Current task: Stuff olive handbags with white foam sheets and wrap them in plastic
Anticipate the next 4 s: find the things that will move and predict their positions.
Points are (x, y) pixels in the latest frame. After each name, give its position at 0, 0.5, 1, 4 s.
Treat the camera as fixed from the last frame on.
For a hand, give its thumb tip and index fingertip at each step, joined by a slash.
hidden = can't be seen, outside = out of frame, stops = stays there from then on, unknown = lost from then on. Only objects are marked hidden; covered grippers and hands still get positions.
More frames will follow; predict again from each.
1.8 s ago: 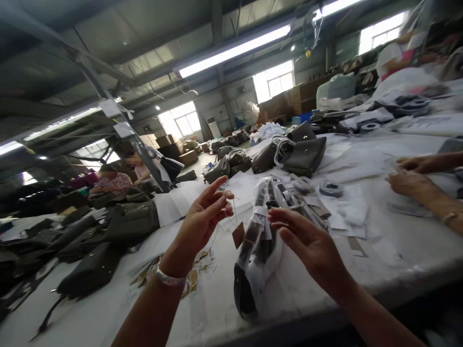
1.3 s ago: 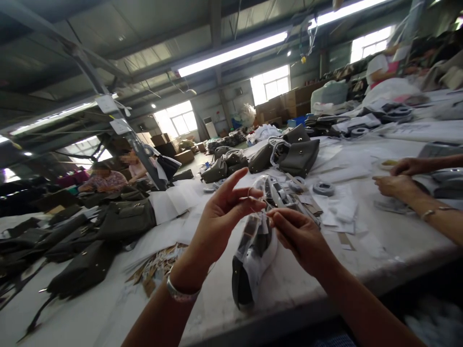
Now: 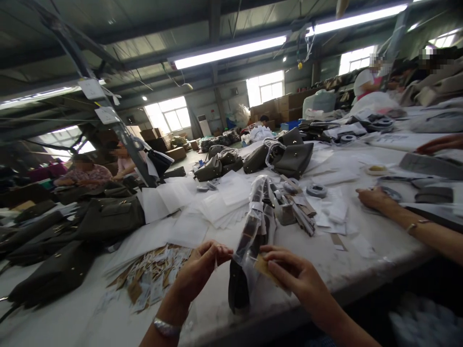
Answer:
brown hang tag with string: (265, 267) (253, 247) (237, 240) hidden
left hand: (218, 243)/(222, 253) (235, 244)/(236, 233) (239, 244)/(240, 236) (258, 210)/(259, 208)
right hand: (270, 262)/(262, 258) (250, 248)/(244, 244) (240, 244)/(229, 239) (286, 187)/(283, 192)

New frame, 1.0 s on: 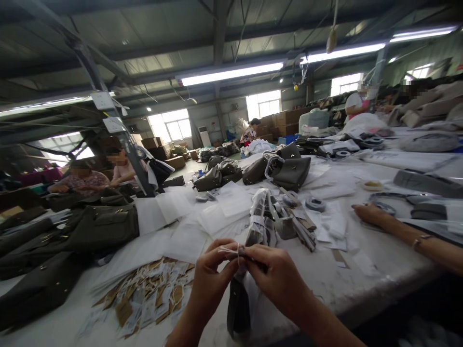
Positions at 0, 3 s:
left hand: (242, 259)/(242, 250) (259, 223)/(260, 221)
right hand: (243, 259)/(232, 253) (287, 201)/(284, 205)

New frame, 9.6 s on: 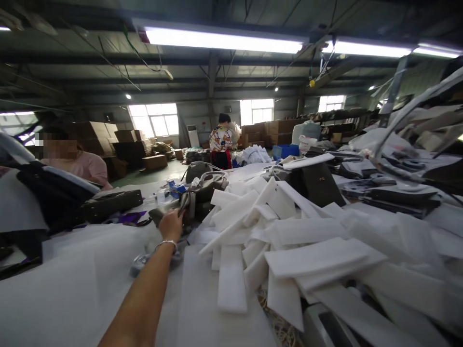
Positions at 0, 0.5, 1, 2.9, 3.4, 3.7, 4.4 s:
olive handbag with gold clasp: (176, 207) (89, 183) hidden hidden hidden hidden hidden
left hand: (186, 208)/(182, 212) outside unknown

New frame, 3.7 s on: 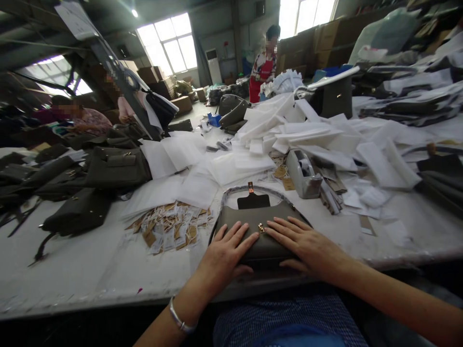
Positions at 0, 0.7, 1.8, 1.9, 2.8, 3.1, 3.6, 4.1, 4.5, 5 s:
olive handbag with gold clasp: (259, 236) (258, 236) hidden hidden (260, 246) stops
thin white foam sheet: (240, 166) (240, 166) (234, 163) (237, 177) (259, 222) (261, 218) (254, 232) (253, 234) (257, 230) (254, 234)
left hand: (248, 268)/(256, 236) (264, 280)/(267, 247) unknown
right hand: (285, 257)/(266, 231) (262, 241)/(261, 240) (256, 174)/(237, 171) (268, 191)/(249, 191) (266, 239)/(251, 230) (269, 229)/(254, 220) (269, 265)/(248, 243) (262, 235)/(251, 240) (261, 237)/(250, 237) (266, 257)/(245, 235)

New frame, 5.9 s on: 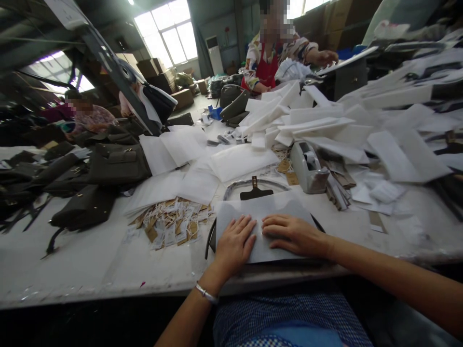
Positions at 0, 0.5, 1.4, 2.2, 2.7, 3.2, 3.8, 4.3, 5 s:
olive handbag with gold clasp: (263, 235) (263, 235) (263, 235) (259, 219) (261, 225) (260, 226) (267, 235) (263, 231) (263, 236)
thin white foam sheet: (260, 228) (260, 227) (265, 220) (256, 210) (259, 215) (260, 216) (271, 234) (269, 234) (264, 239)
left hand: (254, 237)/(258, 222) (260, 246)/(262, 227) (254, 239)/(258, 223) (249, 209)/(245, 210) (251, 209)/(246, 211) (251, 208)/(254, 208) (260, 251)/(264, 227) (259, 254)/(263, 229) (256, 257)/(268, 248)
right hand: (272, 246)/(261, 235) (272, 247)/(261, 236) (282, 247)/(269, 228) (271, 200)/(275, 205) (271, 207)/(276, 213) (267, 208)/(275, 213) (270, 214)/(275, 211) (257, 191)/(250, 190) (271, 239)/(257, 236)

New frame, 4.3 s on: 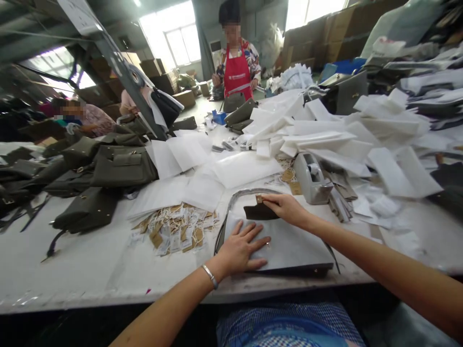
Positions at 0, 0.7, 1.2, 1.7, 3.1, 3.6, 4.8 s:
thin white foam sheet: (275, 245) (271, 250) (271, 248) (270, 246) hidden (283, 252) hidden
white foam strip: hidden hidden hidden hidden (260, 163) (261, 228) hidden
left hand: (266, 265)/(270, 240) (264, 268)/(275, 260) stops
right hand: (265, 202)/(257, 201) (277, 250)/(264, 246) (281, 250)/(266, 242) (272, 248)/(263, 247) (280, 158)/(281, 141) (282, 234)/(269, 215) unknown

